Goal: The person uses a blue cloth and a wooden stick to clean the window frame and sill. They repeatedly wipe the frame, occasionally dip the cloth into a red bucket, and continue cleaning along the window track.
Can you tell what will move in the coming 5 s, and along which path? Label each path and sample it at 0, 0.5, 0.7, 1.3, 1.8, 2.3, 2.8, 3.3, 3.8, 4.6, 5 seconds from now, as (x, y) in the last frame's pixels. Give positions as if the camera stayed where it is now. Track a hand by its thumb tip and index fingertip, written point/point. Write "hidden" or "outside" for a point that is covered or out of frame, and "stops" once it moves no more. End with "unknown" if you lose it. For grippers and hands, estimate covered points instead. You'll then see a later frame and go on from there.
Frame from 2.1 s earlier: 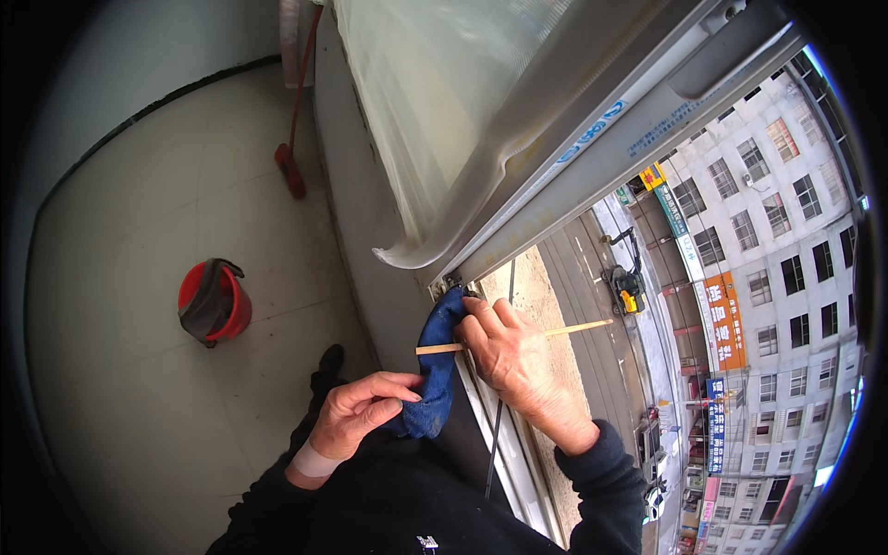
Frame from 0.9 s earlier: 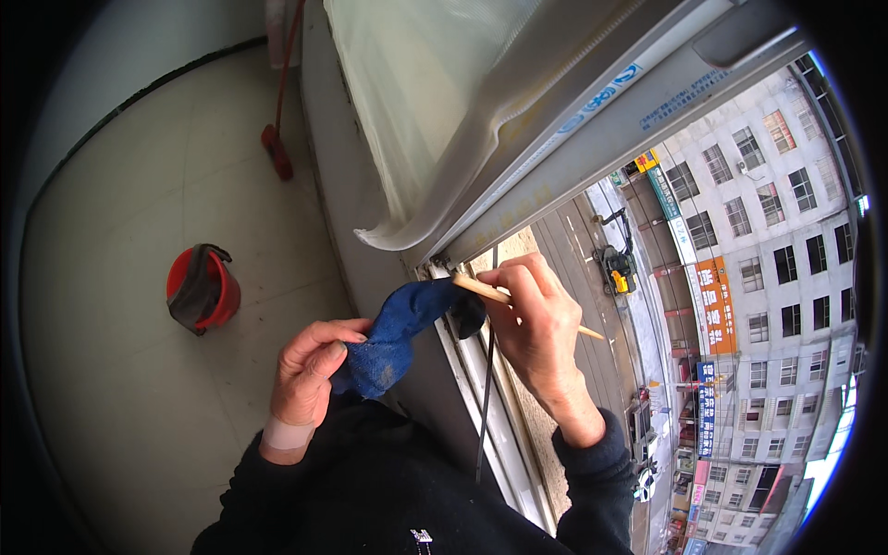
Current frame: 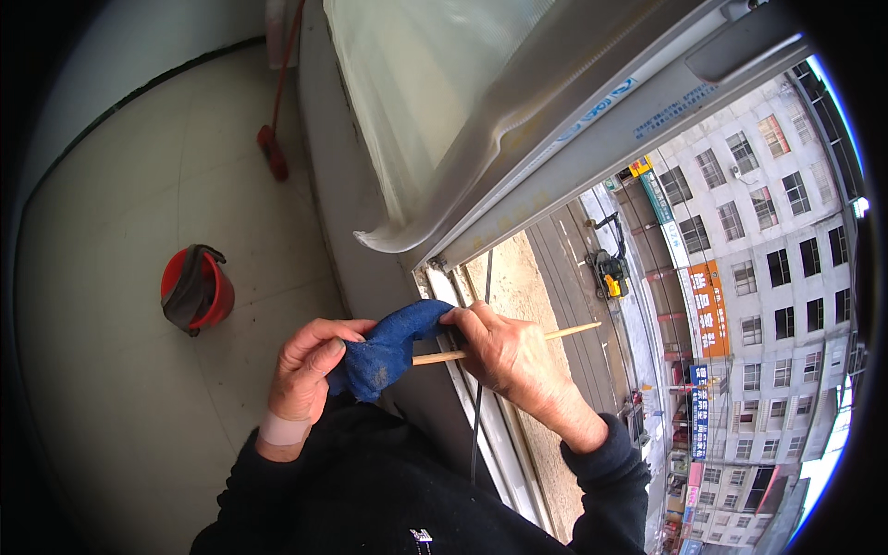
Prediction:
blue cloth: (387, 343) (523, 383) (479, 370) (425, 365) (401, 348) (419, 355) (422, 356) (418, 358) (427, 377) (453, 381) (447, 387)
wooden stick: (508, 343) (605, 369) (581, 356) (530, 361) (474, 302) (475, 305) (488, 314) (463, 313) (479, 321) (485, 312) (480, 320)
left hand: (337, 345)/(356, 341) (482, 426)/(502, 420) (399, 396)/(419, 393) (380, 372)/(396, 364) (359, 385)/(375, 378) (388, 384)/(402, 379) (388, 392)/(402, 387) (386, 403)/(400, 396) (396, 414)/(407, 408) (447, 431)/(458, 428) (434, 430)/(445, 428)
right hand: (459, 343)/(453, 323) (573, 342)/(577, 337) (547, 331)/(554, 329) (488, 368)/(494, 356) (434, 304)/(430, 294) (438, 322)/(430, 311) (449, 320)/(446, 310) (442, 321)/(425, 271) (435, 333)/(411, 284) (463, 324)/(419, 268) (443, 344)/(408, 278)

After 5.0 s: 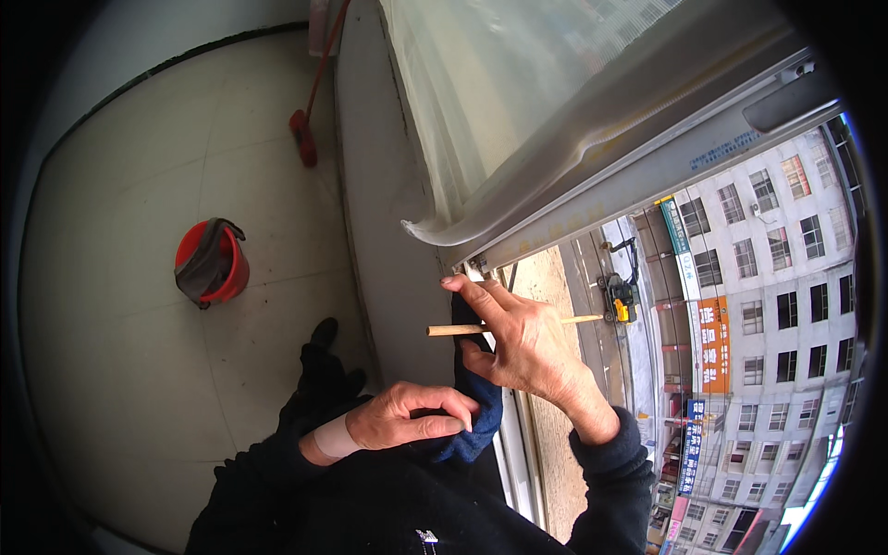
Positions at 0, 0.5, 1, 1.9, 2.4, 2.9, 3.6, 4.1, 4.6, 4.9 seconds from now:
blue cloth: (476, 387) (478, 410) (543, 442) (518, 391) (509, 371) (515, 373) (541, 395) (505, 365) (511, 407) (555, 488)
wooden stick: (516, 325) (522, 380) (611, 417) (598, 472) (570, 458) (562, 458) (589, 468) (581, 434) (572, 459) (611, 514)
left hand: (456, 429)/(467, 429) (456, 446)/(466, 443) (508, 492)/(516, 485) (498, 360)/(519, 346) (478, 346)/(487, 339) (493, 358)/(511, 341) (509, 352)/(544, 350) (461, 347)/(493, 326) (476, 424)/(515, 402) (524, 483)/(560, 469)
right hand: (475, 345)/(451, 275) (477, 388)/(471, 329) (566, 412)/(585, 386) (555, 454)/(564, 456) (512, 442)/(532, 435) (512, 446)/(530, 446) (551, 446)/(561, 446) (549, 409)/(561, 382) (527, 438)/(542, 422) (583, 498)/(598, 501)

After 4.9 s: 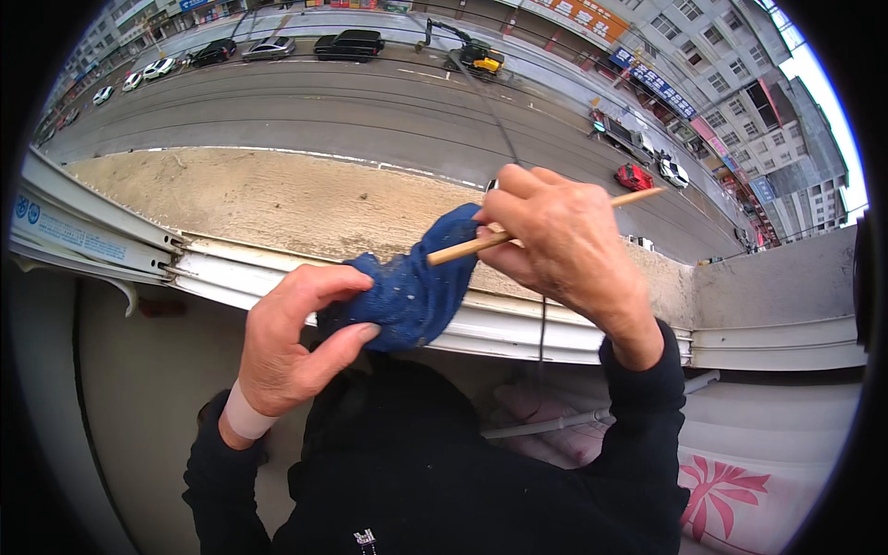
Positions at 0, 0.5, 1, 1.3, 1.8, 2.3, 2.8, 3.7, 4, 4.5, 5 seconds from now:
blue cloth: (411, 289) (545, 314) (285, 265) (252, 262) (246, 275) (249, 283) (262, 269) (272, 264) (240, 263) (256, 263) (243, 272)
wooden stick: (547, 222) (654, 301) (471, 257) (364, 242) (278, 201) (292, 198) (286, 188) (241, 209) (238, 228) (251, 216) (263, 247)
left hand: (363, 328)/(362, 280) (508, 368)/(532, 338) (222, 286)/(214, 268) (223, 291)/(216, 274) (241, 314)/(225, 285) (244, 317)/(226, 286) (244, 314)/(226, 284) (245, 317)/(228, 288) (246, 319)/(229, 290) (246, 314)/(229, 296) (238, 318)/(224, 289)
right hand: (487, 248)/(506, 230) (598, 295)/(604, 283) (406, 281)/(401, 267) (316, 274)/(308, 261) (231, 256)/(220, 232) (231, 248)/(227, 236) (223, 230)/(221, 219) (278, 215)/(239, 212) (269, 245)/(235, 242) (277, 224)/(241, 227) (282, 273)/(252, 269)

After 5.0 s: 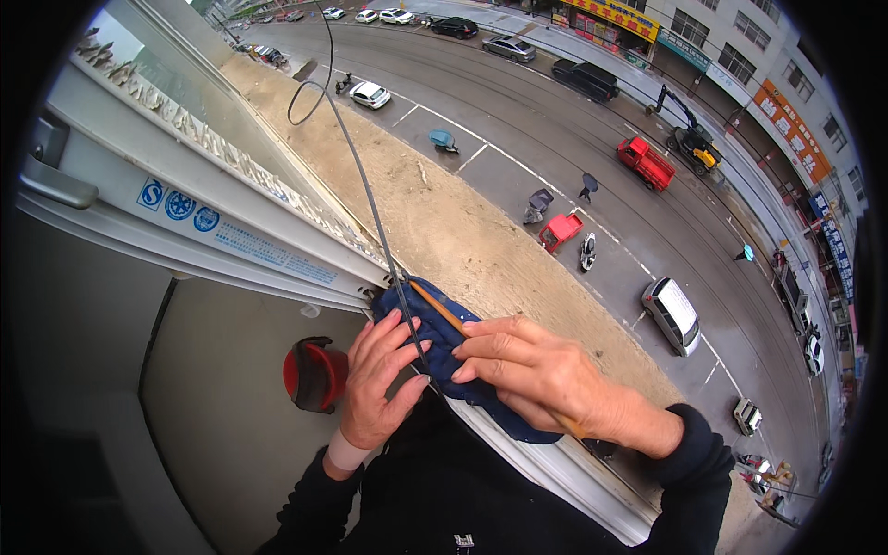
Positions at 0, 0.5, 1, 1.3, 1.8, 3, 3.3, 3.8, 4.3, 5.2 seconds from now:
blue cloth: (455, 354) (448, 349) (510, 390) (498, 375) (449, 348) (446, 361) (446, 360) (452, 365) (458, 366) (480, 372)
wooden stick: (493, 357) (482, 370) (592, 432) (540, 408) (486, 378) (474, 370) (467, 361) (478, 364) (483, 366) (542, 346)
left hand: (422, 377)/(424, 346) (418, 390)/(423, 355) (436, 422)/(448, 400) (434, 413)/(444, 389) (396, 392)/(401, 377) (408, 399)/(402, 388) (410, 398)/(403, 385) (411, 396)/(404, 382) (413, 395)/(406, 383) (396, 373)/(380, 345)
right hand: (497, 390)/(473, 374) (474, 409)/(477, 391) (589, 487)/(583, 473) (533, 463)/(538, 441) (481, 434)/(486, 412) (474, 428)/(463, 407) (462, 414)/(455, 396) (468, 412)/(466, 400) (485, 412)/(475, 403) (574, 443)/(574, 357)

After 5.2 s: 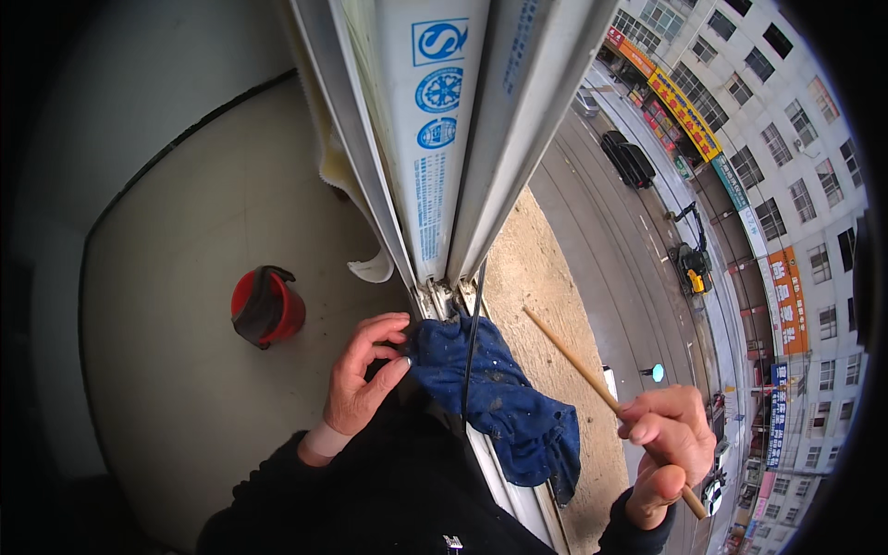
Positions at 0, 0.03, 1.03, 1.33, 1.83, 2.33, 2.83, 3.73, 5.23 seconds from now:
blue cloth: (495, 398) (496, 398) (471, 375) (459, 367) (483, 388) (475, 370) (476, 374) (509, 387) (529, 389)
wooden stick: (615, 409) (605, 412) (535, 382) (501, 395) (543, 419) (506, 407) (529, 417) (516, 443) (584, 310)
left hand: (410, 367)/(407, 333) (411, 363)/(406, 327) (393, 398)/(388, 380) (387, 396)/(383, 377) (406, 383)/(408, 356) (398, 367)/(404, 343) (399, 371)/(401, 347) (378, 369)/(375, 351) (364, 291)/(304, 201)
right hand: (640, 488)/(617, 423) (645, 490)/(614, 435) (548, 430)/(538, 418) (481, 440)/(502, 420) (536, 453)/(544, 441) (485, 461)/(512, 437) (504, 474)/(530, 451) (501, 508)/(532, 485) (563, 314)/(557, 304)

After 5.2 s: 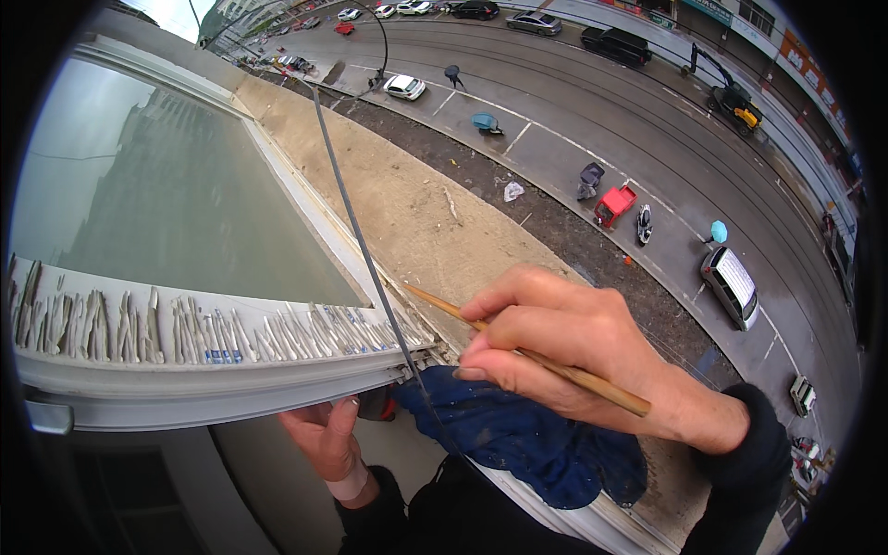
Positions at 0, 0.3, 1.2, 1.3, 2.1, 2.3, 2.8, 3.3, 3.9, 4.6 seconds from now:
blue cloth: (527, 437) (527, 437) (527, 437) (527, 437) (527, 437) (527, 437) (527, 437) (519, 427) (522, 400) (491, 399)
wooden stick: (524, 348) (457, 322) (542, 327) (528, 307) (393, 285) (424, 292) (588, 379) (562, 360) (566, 313) (567, 384)
left hand: (342, 403)/(274, 354) (344, 374)/(289, 334) (335, 374)/(287, 328) (334, 373)/(284, 326) (333, 370)/(282, 325) (336, 365)/(284, 322) (334, 355)/(302, 320) (341, 380)/(298, 343) (415, 406)/(364, 366) (403, 400)/(394, 387)
right hand: (480, 378)/(486, 357) (408, 327)/(435, 323) (466, 319)/(494, 321) (440, 308)/(469, 310) (362, 281)/(403, 289) (394, 299)/(415, 307) (458, 352)/(508, 359) (513, 387)/(523, 366) (499, 330)/(513, 293) (535, 440)/(539, 396)

